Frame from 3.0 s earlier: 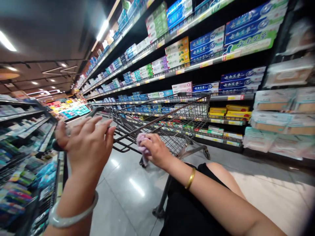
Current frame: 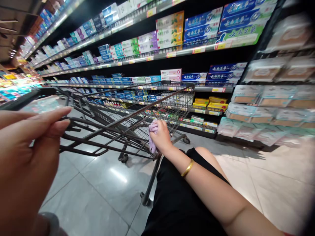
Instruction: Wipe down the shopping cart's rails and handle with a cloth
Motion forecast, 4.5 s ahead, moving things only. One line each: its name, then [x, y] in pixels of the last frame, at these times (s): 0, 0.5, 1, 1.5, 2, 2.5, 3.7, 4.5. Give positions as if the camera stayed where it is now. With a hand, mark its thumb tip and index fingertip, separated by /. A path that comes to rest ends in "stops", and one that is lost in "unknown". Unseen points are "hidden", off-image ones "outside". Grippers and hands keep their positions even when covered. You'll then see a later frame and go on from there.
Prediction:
black wire shopping cart: hidden hidden hidden [95, 134] [100, 131] [105, 123] [132, 107] [162, 102]
light purple cloth: [154, 134] [148, 131] [130, 125] [125, 114] [121, 109] [142, 108] hidden [178, 93]
right hand: [153, 133]/[151, 125] [148, 130]/[147, 122] [131, 134]/[127, 128] [124, 122]/[118, 112] [126, 112]/[117, 102] [142, 108]/[142, 98] unknown

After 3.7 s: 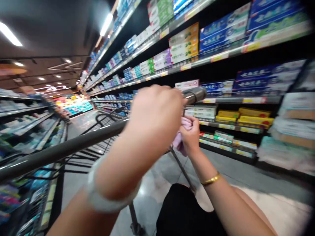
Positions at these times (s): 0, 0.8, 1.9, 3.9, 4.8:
black wire shopping cart: [128, 144] [165, 137] [179, 137] [152, 144] [112, 191]
light purple cloth: hidden [191, 116] [183, 130] [167, 135] [198, 104]
left hand: [184, 104]/[176, 106] [175, 109]/[156, 117] [200, 112]/[183, 110] [124, 143]/[113, 154] [97, 158]/[111, 137]

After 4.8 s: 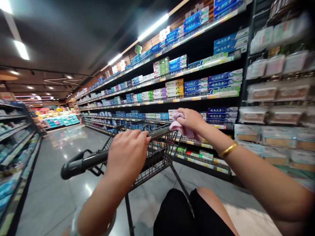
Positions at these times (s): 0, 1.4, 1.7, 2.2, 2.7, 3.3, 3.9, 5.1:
black wire shopping cart: [148, 154] [121, 179] [117, 179] [125, 183] [122, 184] [126, 174] [128, 168] [116, 153]
light purple cloth: [181, 125] [132, 155] [139, 151] [160, 142] [145, 149] [141, 150] [143, 143] [152, 134]
left hand: [147, 138]/[145, 135] [101, 151]/[101, 163] [104, 155]/[105, 166] [114, 155]/[116, 166] [113, 159]/[123, 155] [85, 158]/[103, 166] [94, 156]/[109, 160] [145, 129]/[144, 138]
right hand: [177, 120]/[174, 119] [116, 152]/[116, 140] [133, 147]/[127, 136] [157, 136]/[154, 125] [146, 150]/[139, 138] [142, 147]/[136, 134] [145, 139]/[139, 130] [151, 130]/[149, 125]

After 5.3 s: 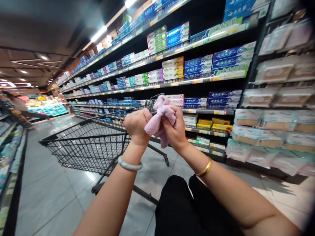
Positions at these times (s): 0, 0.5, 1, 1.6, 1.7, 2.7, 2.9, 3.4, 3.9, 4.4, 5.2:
black wire shopping cart: [108, 144] [121, 137] [126, 136] [128, 139] [130, 139] [148, 140] [149, 141] [157, 138] [162, 133] [164, 135] [163, 137]
light purple cloth: [161, 118] [169, 131] [175, 125] [178, 133] [180, 133] [192, 139] [196, 135] [200, 133] [202, 122] [210, 124] [201, 130]
left hand: [145, 111]/[147, 121] [165, 103]/[163, 112] [162, 106]/[161, 107] [165, 121]/[156, 128] [167, 121]/[158, 127] [192, 117]/[183, 119] [191, 117]/[187, 115] [185, 118]/[176, 122] [192, 116]/[183, 120] [195, 115]/[184, 119] [191, 115]/[184, 118]
right hand: [162, 117]/[165, 109] [165, 123]/[168, 116] [176, 119]/[179, 115] [181, 123]/[181, 120] [182, 124]/[183, 120] [194, 129]/[194, 127] [199, 129]/[199, 126] [202, 133]/[203, 127] [202, 124]/[204, 118] [207, 128]/[209, 122] [200, 134]/[199, 129]

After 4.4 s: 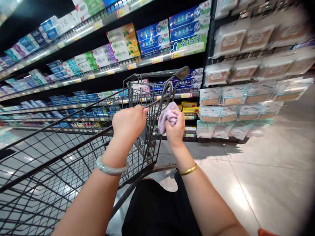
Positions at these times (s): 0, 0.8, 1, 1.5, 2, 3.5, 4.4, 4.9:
black wire shopping cart: [101, 149] [94, 157] [97, 155] [99, 152] [96, 154] [86, 155] [79, 162] [83, 162]
light purple cloth: [168, 117] [161, 126] [154, 133] [163, 133] [152, 147] [127, 137] [126, 130] [138, 130]
left hand: [146, 110]/[137, 115] [139, 111]/[134, 116] [128, 119]/[121, 122] [125, 122]/[121, 126] [125, 122]/[122, 126] [102, 131]/[107, 131] [94, 144]/[102, 135] [89, 147]/[88, 162]
right hand: [166, 122]/[166, 114] [160, 131]/[157, 125] [157, 136]/[153, 130] [163, 138]/[158, 133] [154, 155]/[148, 151] [132, 143]/[123, 140] [126, 136]/[119, 131] [137, 135]/[131, 130]

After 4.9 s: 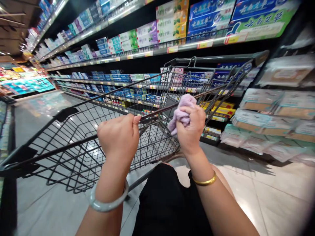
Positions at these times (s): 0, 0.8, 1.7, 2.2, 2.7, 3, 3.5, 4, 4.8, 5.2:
black wire shopping cart: [130, 128] [138, 129] [141, 131] [141, 131] [141, 131] [140, 132] [143, 127] [150, 125] [143, 130] [129, 136]
light purple cloth: [182, 113] [177, 123] [180, 132] [178, 138] [171, 146] [173, 145] [178, 141] [177, 143] [161, 125] [148, 118]
left hand: [138, 116]/[133, 129] [151, 116]/[144, 125] [151, 117]/[145, 124] [151, 118]/[145, 123] [151, 118]/[146, 124] [152, 118]/[147, 124] [153, 118]/[147, 123] [154, 117]/[147, 121] [152, 119]/[150, 119] [111, 132]/[112, 138]
right hand: [178, 118]/[176, 111] [175, 130]/[172, 125] [180, 136]/[177, 132] [179, 143]/[174, 139] [167, 157]/[164, 151] [170, 154]/[166, 151] [179, 148]/[172, 144] [177, 148]/[172, 147] [163, 132]/[156, 130] [153, 126]/[144, 122]

